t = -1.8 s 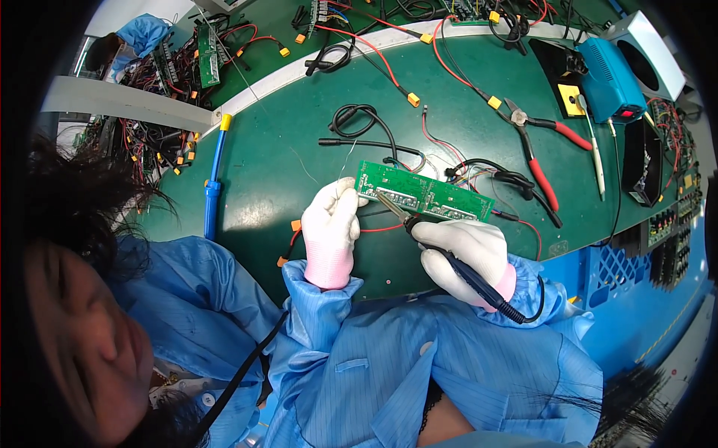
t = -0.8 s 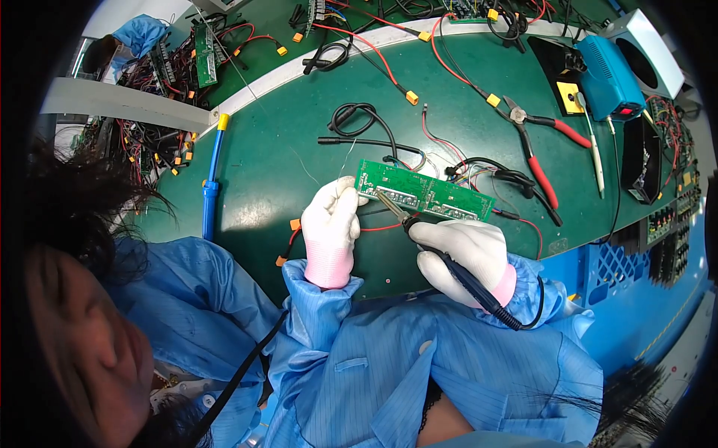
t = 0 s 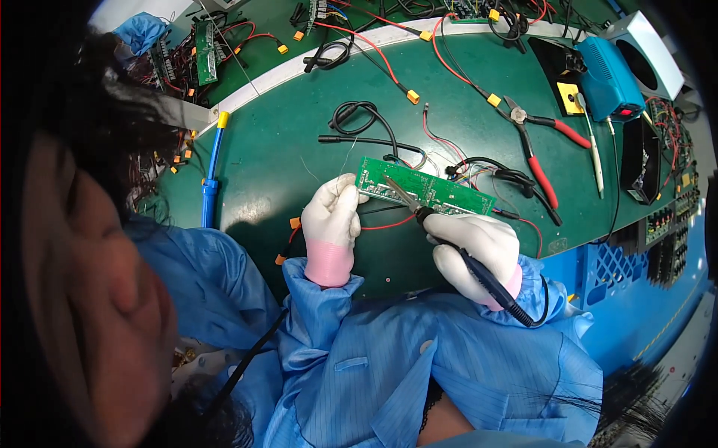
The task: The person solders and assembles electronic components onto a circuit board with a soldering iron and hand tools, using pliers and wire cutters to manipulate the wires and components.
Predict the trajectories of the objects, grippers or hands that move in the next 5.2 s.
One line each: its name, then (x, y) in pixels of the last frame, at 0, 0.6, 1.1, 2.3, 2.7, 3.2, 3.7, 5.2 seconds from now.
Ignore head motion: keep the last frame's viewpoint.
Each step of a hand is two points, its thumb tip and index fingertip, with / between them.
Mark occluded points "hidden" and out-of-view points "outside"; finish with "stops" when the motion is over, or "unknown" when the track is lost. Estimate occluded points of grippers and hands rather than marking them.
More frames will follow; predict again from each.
soldering iron with dark blue handle: (447, 237) (442, 234) (446, 228) (456, 216) (457, 219) (449, 226) (449, 226) (455, 217)
right hand: (443, 250)/(432, 223) (441, 248)/(432, 219) (444, 243)/(434, 216) (454, 227)/(441, 201) (454, 233)/(444, 204) (452, 239)/(436, 210) (444, 239)/(436, 211) (447, 232)/(440, 204)

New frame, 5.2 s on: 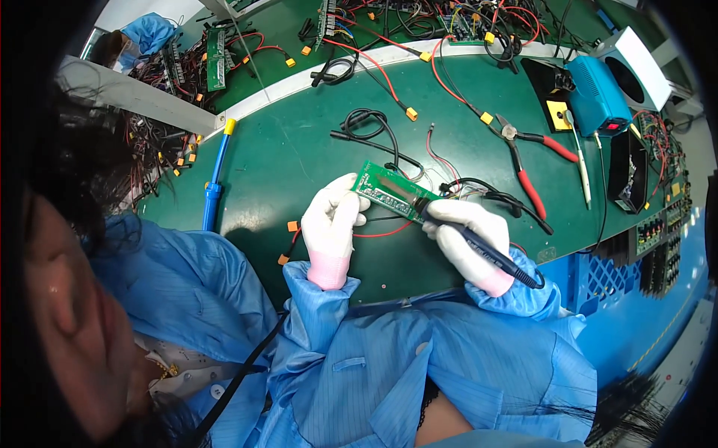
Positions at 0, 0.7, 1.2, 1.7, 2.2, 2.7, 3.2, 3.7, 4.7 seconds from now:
soldering iron with dark blue handle: (449, 224) (434, 243) (438, 238) (446, 233) (474, 156) (487, 140) (481, 146) (476, 148) (438, 219)
green circuit board with attached wires: (414, 198) (413, 201) (413, 198) (413, 198) (436, 156) (465, 154) (461, 162) (458, 163) (393, 213)
left hand: (352, 199)/(353, 178) (351, 201)/(351, 180) (344, 199)/(351, 180) (344, 199)/(351, 180) (345, 180)/(342, 150) (407, 147)/(400, 129) (407, 151)/(405, 146) (396, 143)/(401, 148) (355, 198)/(355, 189)
right hand: (441, 238)/(435, 212) (426, 251)/(421, 234) (432, 249)/(426, 228) (439, 247)/(434, 225) (447, 191)/(454, 149) (480, 165)/(479, 114) (481, 168)/(469, 126) (469, 173)/(464, 129) (433, 213)/(419, 191)

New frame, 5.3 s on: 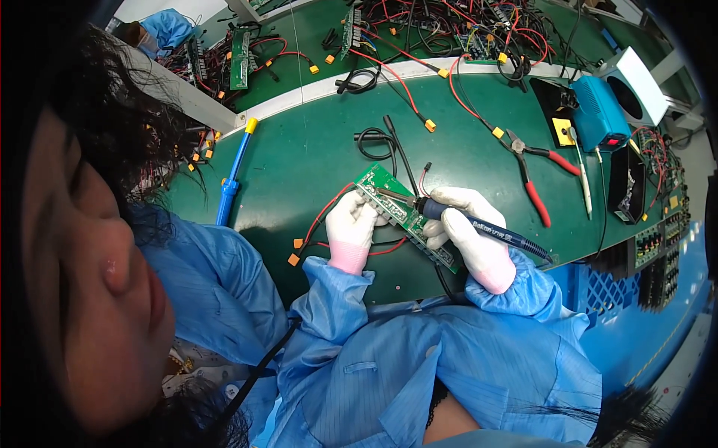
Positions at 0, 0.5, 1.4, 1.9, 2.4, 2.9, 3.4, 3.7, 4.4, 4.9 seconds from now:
soldering iron with dark blue handle: (451, 216) (451, 213) (446, 215) (473, 191) (471, 202) (500, 210) (488, 206) (470, 198) (467, 199) (607, 151)
green circuit board with attached wires: (409, 217) (410, 216) (416, 201) (435, 194) (424, 202) (456, 203) (449, 200) (439, 196) (436, 202) (430, 209)
left hand: (373, 205)/(373, 192) (368, 208)/(353, 183) (377, 198)/(359, 176) (381, 193)/(374, 179) (347, 189)/(369, 172) (418, 193)/(425, 185) (416, 199)/(415, 188) (413, 206)/(414, 186) (408, 214)/(413, 196) (383, 201)/(379, 187)
right hand: (446, 214)/(435, 194) (449, 211)/(438, 191) (432, 236)/(436, 196) (453, 222)/(465, 174) (445, 243)/(465, 190) (468, 239)/(493, 194) (466, 233)/(487, 189) (456, 222)/(468, 182) (451, 221)/(461, 182) (608, 145)/(600, 132)

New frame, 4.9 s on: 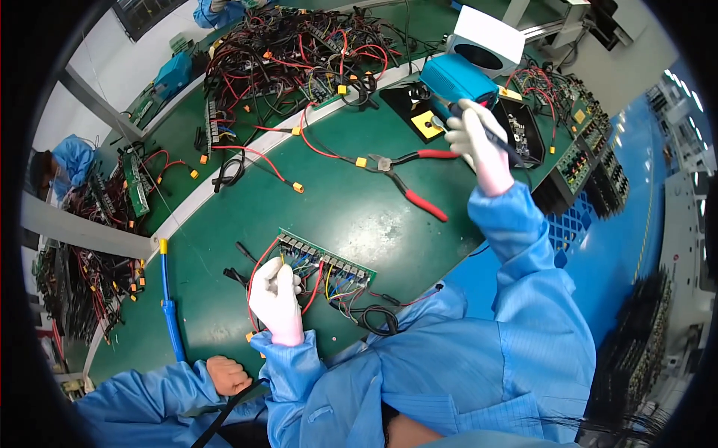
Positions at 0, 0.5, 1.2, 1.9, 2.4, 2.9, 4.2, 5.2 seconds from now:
soldering iron with dark blue handle: (471, 120) (438, 102) stops
red-handled cutting pliers: (398, 168) (398, 168) (408, 166) (343, 239) (329, 243) (328, 244) hidden (335, 238)
left hand: (286, 271)/(279, 260) (284, 265)/(283, 257) (286, 265)/(288, 255) (299, 264)/(295, 256) (299, 263)/(294, 256) (300, 264)/(294, 255) (300, 264)/(295, 256) (306, 262)/(298, 251)
right hand: (468, 115)/(460, 106) (408, 180)/(422, 143) (422, 183)/(424, 154) (386, 254)/(351, 216) (376, 253)/(338, 221) (375, 252)/(336, 223) unknown

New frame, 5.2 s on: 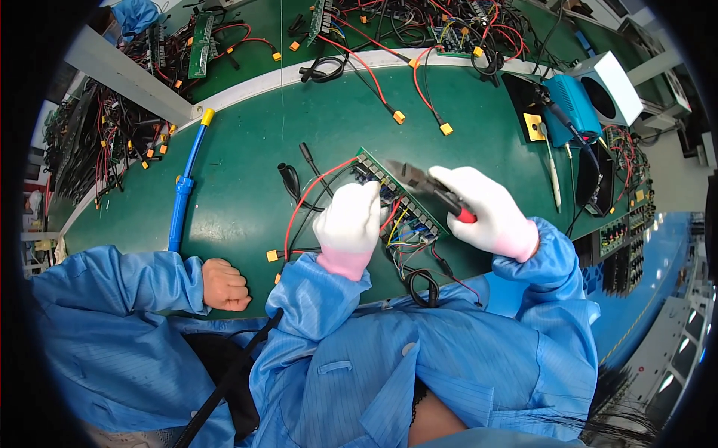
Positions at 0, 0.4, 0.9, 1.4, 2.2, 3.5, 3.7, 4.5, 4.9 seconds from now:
left hand: (374, 197)/(372, 182) (377, 207)/(375, 184) (377, 211)/(374, 185) (377, 212)/(374, 188) (375, 211)/(375, 189) (374, 210)/(377, 193) (375, 210)/(377, 193) (380, 210)/(377, 199) (379, 209)/(378, 200)
right hand: (457, 214)/(439, 170) (466, 173)/(447, 153) (459, 169)/(443, 151) (457, 163)/(442, 149) (474, 169)/(446, 153) (468, 175)/(445, 158) (469, 173)/(444, 157) (471, 172)/(444, 159) (463, 167)/(444, 155)

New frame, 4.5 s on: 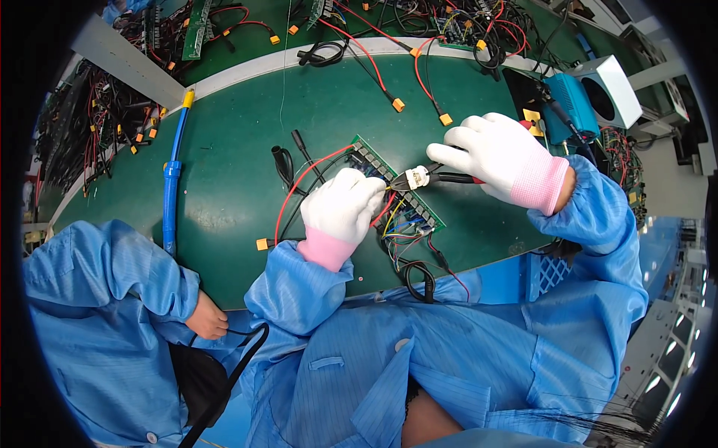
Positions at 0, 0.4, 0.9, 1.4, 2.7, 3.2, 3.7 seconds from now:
right hand: (472, 163)/(446, 148) (465, 158)/(446, 144) (461, 158)/(445, 145) (464, 154)/(445, 144) (460, 154)/(444, 143) (473, 159)/(440, 147) (480, 180)/(437, 158)

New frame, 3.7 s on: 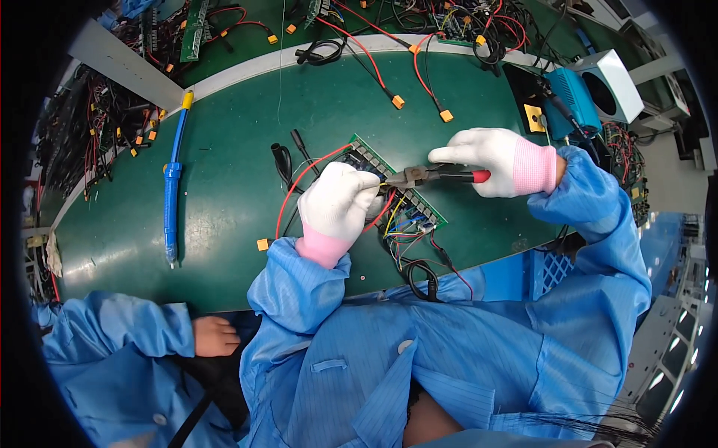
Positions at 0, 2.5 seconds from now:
red-handled cutting pliers: (431, 174) (410, 170)
left hand: (372, 197)/(373, 185) (355, 177)/(351, 169)
right hand: (483, 176)/(438, 154) (457, 188)/(424, 152)

